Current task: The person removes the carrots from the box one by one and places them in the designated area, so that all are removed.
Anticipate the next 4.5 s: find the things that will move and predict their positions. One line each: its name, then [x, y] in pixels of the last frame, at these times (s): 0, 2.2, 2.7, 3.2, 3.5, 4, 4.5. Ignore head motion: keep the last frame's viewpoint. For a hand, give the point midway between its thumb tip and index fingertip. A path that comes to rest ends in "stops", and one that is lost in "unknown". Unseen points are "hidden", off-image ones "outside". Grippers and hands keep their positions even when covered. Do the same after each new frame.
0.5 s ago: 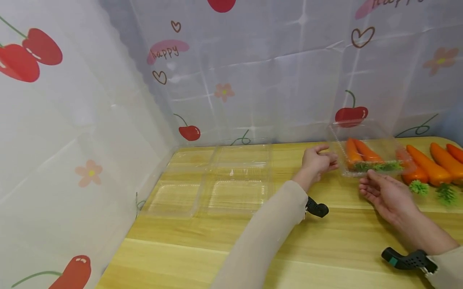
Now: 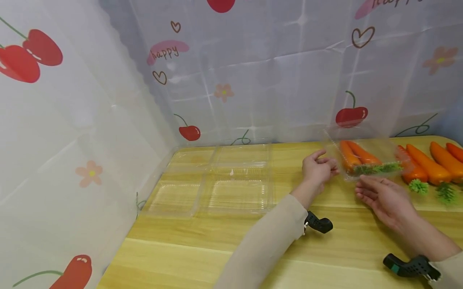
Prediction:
clear plastic clamshell box: [364, 156] [351, 176] stops
slim orange carrot: [366, 157] [349, 173] [341, 173] stops
thick orange carrot: [350, 157] [343, 183] stops
left hand: [335, 155] [307, 177] [304, 187] [306, 188] [310, 192] stops
right hand: [362, 176] [400, 196] unknown

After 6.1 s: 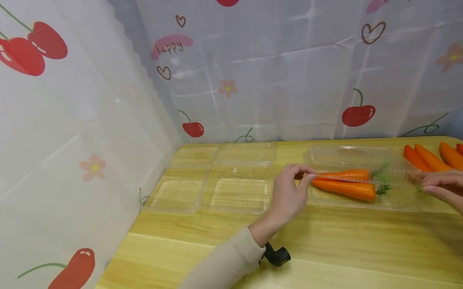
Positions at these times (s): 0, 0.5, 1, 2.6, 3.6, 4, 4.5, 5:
clear plastic clamshell box: [360, 177] [360, 175] [358, 169] [353, 162] [354, 178] [354, 182] stops
slim orange carrot: [349, 175] [349, 175] [349, 175] [348, 179] [353, 190] stops
thick orange carrot: [349, 189] [349, 189] [349, 189] [349, 193] [354, 205] stops
left hand: [318, 174] [319, 146] [317, 132] [310, 132] [311, 144] [308, 149] [307, 152] [306, 148]

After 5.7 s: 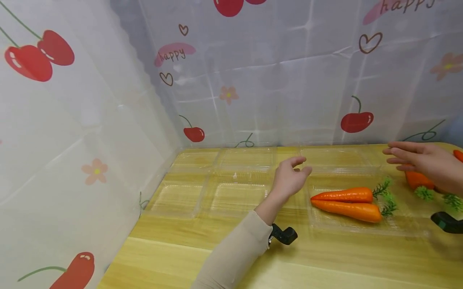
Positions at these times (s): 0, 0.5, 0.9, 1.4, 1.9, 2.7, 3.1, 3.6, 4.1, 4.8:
slim orange carrot: [351, 195] [351, 195] [351, 195] [351, 195] [351, 195] [348, 197] [348, 198] [348, 198] [347, 191] [359, 171]
left hand: [312, 163] [319, 181] [317, 192] [315, 197] stops
right hand: [392, 145] [376, 149] [368, 155] [361, 162] [349, 175] [346, 193] [345, 197] [344, 198] [346, 192] [360, 172]

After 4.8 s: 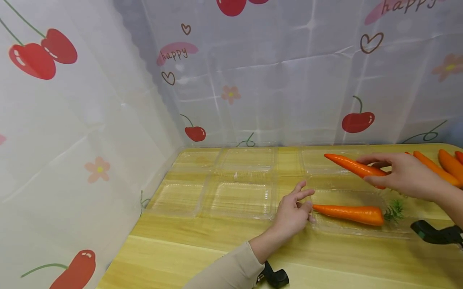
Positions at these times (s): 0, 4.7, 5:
slim orange carrot: [360, 169] [460, 222] [460, 222]

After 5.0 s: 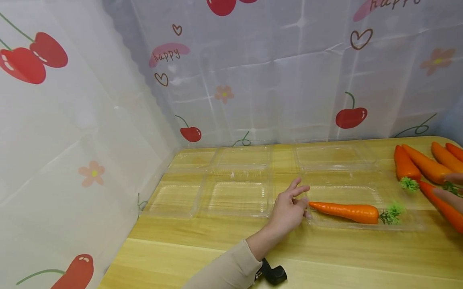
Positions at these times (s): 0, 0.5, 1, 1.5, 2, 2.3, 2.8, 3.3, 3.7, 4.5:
thick orange carrot: [349, 212] [349, 212] [349, 212] [349, 212] [349, 212] [349, 212] [350, 212] [350, 212] [348, 206] [352, 187]

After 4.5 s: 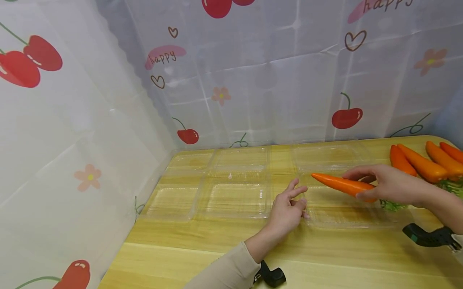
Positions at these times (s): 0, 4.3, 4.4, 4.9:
thick orange carrot: [349, 187] [461, 189] hidden hidden

